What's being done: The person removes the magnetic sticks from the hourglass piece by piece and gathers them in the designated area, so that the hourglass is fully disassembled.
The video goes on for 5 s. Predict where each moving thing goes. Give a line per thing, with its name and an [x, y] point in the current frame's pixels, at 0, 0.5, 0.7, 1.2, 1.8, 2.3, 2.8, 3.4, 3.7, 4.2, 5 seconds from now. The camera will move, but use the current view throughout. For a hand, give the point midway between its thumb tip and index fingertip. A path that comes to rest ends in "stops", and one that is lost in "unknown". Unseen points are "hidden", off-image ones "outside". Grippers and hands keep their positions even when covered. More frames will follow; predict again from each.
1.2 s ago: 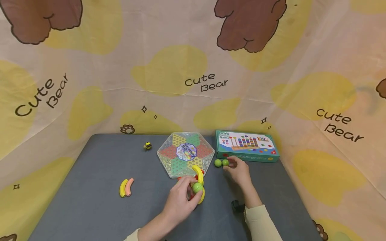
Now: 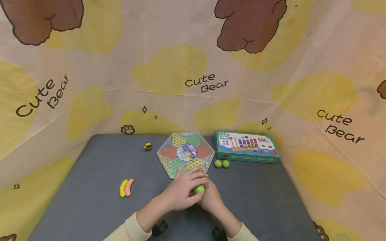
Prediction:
magnetic stick structure with yellow ring base: [194, 193] [190, 200] [190, 198] [192, 198] [195, 197] stops
yellow curved magnetic stick: [202, 173] [200, 179] [199, 180] [197, 180] [195, 178] [196, 178] [173, 169] [156, 176] [155, 183] [154, 186] [141, 183]
green magnetic ball: [199, 189] [201, 188] [202, 189] [206, 183] [206, 179] stops
left hand: [204, 188] [198, 182] [197, 180] [196, 182] [197, 180] [196, 180] [175, 165] [158, 170] [155, 177] [155, 180] [144, 186]
right hand: [191, 185] [189, 187] [191, 187] [193, 192] [208, 174] [200, 181] stops

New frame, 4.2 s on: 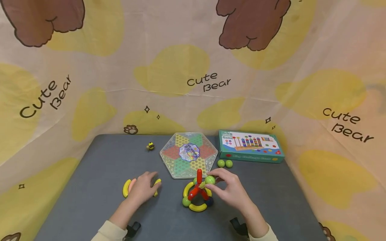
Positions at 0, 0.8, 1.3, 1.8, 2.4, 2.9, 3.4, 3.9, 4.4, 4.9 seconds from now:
yellow curved magnetic stick: [156, 186] [144, 184] [138, 186] stops
green magnetic ball: [210, 181] [210, 180] [210, 180] [210, 180] [210, 180] [210, 180] [214, 182] [217, 176] [232, 164] [237, 161]
left hand: [158, 180] [146, 186] [140, 189] [142, 187] [144, 186] [187, 187] [199, 185] stops
right hand: [204, 182] [204, 182] [204, 182] [204, 182] [204, 182] [204, 182] [208, 181] [214, 175] [228, 162] [235, 160]

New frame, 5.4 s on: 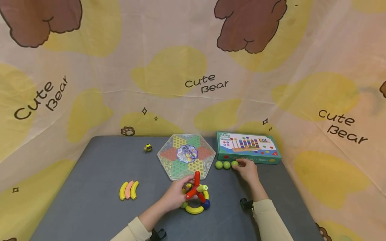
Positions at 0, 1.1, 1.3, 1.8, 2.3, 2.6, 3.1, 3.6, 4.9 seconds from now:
light green short magnetic stick: [202, 188] [202, 188] [202, 188] [202, 188] [203, 188] [204, 185] [220, 174] [224, 178] hidden
right hand: [233, 163] [222, 168] [217, 172] [200, 188] [199, 189] [202, 183] [219, 171] [223, 175] [211, 173]

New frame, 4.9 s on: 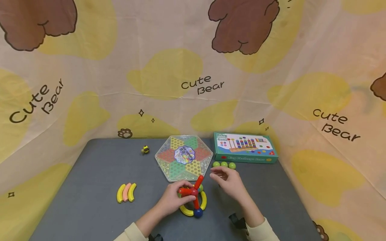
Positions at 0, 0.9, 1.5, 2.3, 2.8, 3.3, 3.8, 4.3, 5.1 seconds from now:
red short magnetic stick: [198, 182] [200, 182] [221, 166] [225, 172] [227, 175] [225, 179] stops
red short magnetic stick: [186, 191] [185, 190] [184, 190] [185, 188] [187, 184] [189, 181] [190, 182] [196, 182] [197, 184]
right hand: [208, 174] [196, 181] [219, 163] [224, 169] [226, 173] [224, 179] [226, 176] [223, 170] [203, 173]

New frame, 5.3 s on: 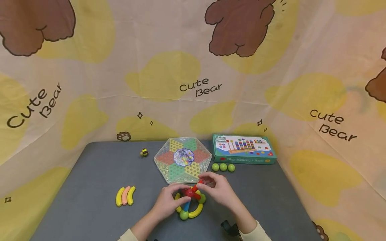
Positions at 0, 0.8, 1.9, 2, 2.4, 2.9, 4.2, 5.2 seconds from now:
red short magnetic stick: [198, 185] [205, 177] [228, 178] [228, 178] [227, 180] [227, 180] hidden [227, 181]
left hand: [189, 193] [191, 193] [189, 197] [189, 197] [189, 198] [189, 198] [184, 202] [184, 205]
right hand: [195, 182] [203, 175] [226, 175] [227, 176] [226, 176] [225, 177] [204, 180] [186, 197]

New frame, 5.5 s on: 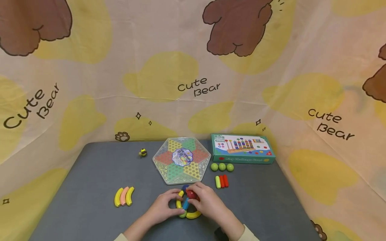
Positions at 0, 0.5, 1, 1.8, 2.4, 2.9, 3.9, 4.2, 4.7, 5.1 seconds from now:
red magnetic ball: [191, 193] [190, 193] [208, 176] [228, 167] [238, 164] [238, 167] stops
right hand: [184, 197] [186, 193] [201, 177] [225, 167] [236, 163] [237, 167] [224, 167] [213, 174] [198, 191] [191, 209]

